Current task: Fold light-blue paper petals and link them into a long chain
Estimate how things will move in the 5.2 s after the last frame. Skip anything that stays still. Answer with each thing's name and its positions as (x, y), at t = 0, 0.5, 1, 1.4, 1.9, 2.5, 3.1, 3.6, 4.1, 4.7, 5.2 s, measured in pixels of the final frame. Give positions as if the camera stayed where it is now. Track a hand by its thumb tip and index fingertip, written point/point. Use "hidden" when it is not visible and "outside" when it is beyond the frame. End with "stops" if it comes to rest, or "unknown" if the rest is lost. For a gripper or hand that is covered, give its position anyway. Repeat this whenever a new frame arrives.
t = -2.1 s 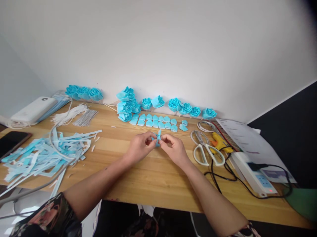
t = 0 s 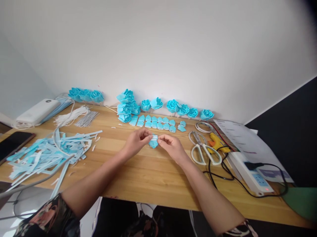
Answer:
left hand: (153, 136)/(151, 137) (154, 139)/(153, 138) (153, 140)/(154, 139) (153, 139)/(154, 140) (154, 136)/(150, 139) (153, 138)/(149, 141) (152, 135)/(150, 140) (153, 138)/(154, 137) (155, 140)/(156, 139) (154, 141)/(155, 143) (129, 124)/(128, 129)
right hand: (158, 140)/(157, 142) (159, 139)/(157, 141) (159, 140)/(157, 142) (159, 140)/(157, 142) (159, 138)/(158, 140) (159, 139)/(157, 141) (159, 138)/(159, 142) (158, 139)/(158, 140) (159, 141)/(156, 142) (159, 142)/(156, 143) (163, 135)/(162, 138)

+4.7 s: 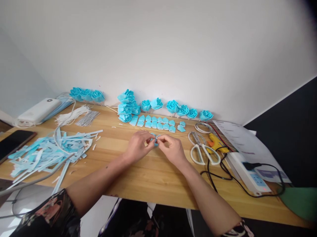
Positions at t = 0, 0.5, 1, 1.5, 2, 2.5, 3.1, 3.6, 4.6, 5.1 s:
light-blue paper petal: (155, 139) (157, 136) (156, 136) (159, 134) (158, 135) (156, 138) (158, 135) (156, 136) (160, 134) (157, 135)
left hand: (154, 140)/(156, 142) (130, 124)/(128, 128) (112, 131)/(120, 126) (92, 145)/(97, 144) (101, 148)/(102, 147) (156, 133)/(153, 136) (150, 128)/(150, 134) (156, 138)/(156, 137) (144, 128)/(144, 131) (85, 141)/(83, 144)
right hand: (159, 141)/(156, 142) (163, 135)/(162, 138) (162, 135)/(161, 139) (164, 134)/(164, 137) (163, 134)/(163, 138) (162, 137)/(160, 139) (163, 136)/(162, 139) (161, 139)/(159, 142) (164, 135)/(163, 138) (160, 136)/(159, 137)

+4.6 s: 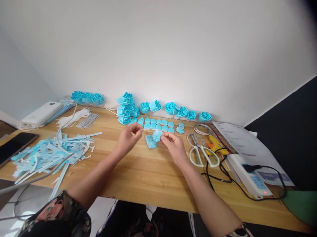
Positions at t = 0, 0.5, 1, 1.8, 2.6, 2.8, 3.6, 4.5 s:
light-blue paper petal: (157, 136) (154, 137) (150, 143) (163, 131) (162, 132) (162, 132) (159, 136) (158, 135)
light-blue paper petal chain: (151, 142) (151, 142) (151, 142) (151, 142) (151, 142) (151, 143) (155, 145) (157, 142)
left hand: (141, 130)/(141, 133) (84, 143)/(83, 146) (145, 141)/(147, 143) (145, 133)/(144, 137) (147, 133)/(145, 138) unknown
right hand: (161, 136)/(161, 140) (158, 138)/(157, 138) (154, 143)/(154, 138) (168, 131)/(167, 131) (166, 133)/(165, 133) (166, 132)/(165, 133) (164, 136)/(162, 137) (164, 134)/(162, 135)

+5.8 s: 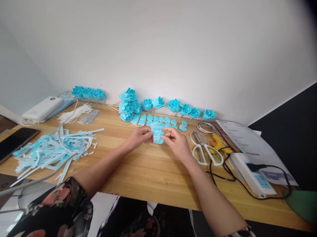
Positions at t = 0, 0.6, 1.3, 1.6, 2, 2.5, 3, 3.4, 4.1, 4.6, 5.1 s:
right hand: (163, 137)/(162, 131) (162, 137)/(161, 131) (161, 136)/(161, 140) (161, 137)/(165, 143) (164, 134)/(162, 139) (163, 136)/(165, 143) (163, 134)/(163, 139) (161, 136)/(166, 143) (164, 134)/(165, 140) (161, 137)/(165, 143) (165, 133)/(165, 138)

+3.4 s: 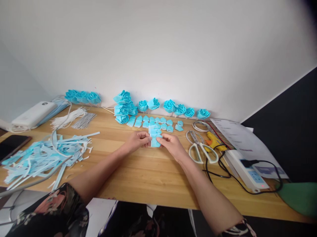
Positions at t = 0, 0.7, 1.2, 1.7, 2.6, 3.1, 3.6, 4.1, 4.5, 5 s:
light-blue paper petal chain: (155, 136) (156, 136) (156, 140) (157, 141) (156, 145) (157, 144) (157, 143) (155, 139) (155, 139) (155, 134)

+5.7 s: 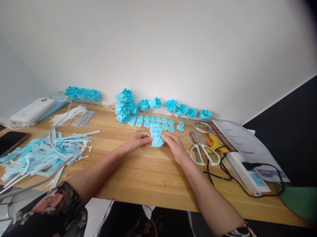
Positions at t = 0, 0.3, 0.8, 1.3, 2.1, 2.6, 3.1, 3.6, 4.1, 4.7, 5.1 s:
light-blue paper petal chain: (157, 136) (159, 139) (157, 140) (157, 141) (155, 139) (153, 141) (152, 145) stops
light-blue paper petal: (180, 128) (180, 128) (180, 128) (180, 128) (180, 128) (180, 128) (181, 129) (172, 128) (154, 139) stops
left hand: (156, 139)/(150, 143) (156, 139)/(152, 143) (154, 138)/(149, 141) (155, 140)/(149, 142) (152, 139)/(147, 141) (148, 136)/(143, 143) (148, 138)/(145, 145) (150, 133)/(149, 139) (156, 138)/(151, 138) (154, 134)/(151, 141) (156, 139)/(150, 143)
right hand: (160, 136)/(161, 142) (159, 138)/(157, 134) (158, 140)/(155, 130) (157, 141)/(155, 130) (159, 139)/(158, 131) (162, 139)/(157, 132) (186, 127)/(185, 127) (177, 130)/(176, 134) (159, 137)/(160, 143) (157, 140)/(160, 146) (157, 140)/(159, 147)

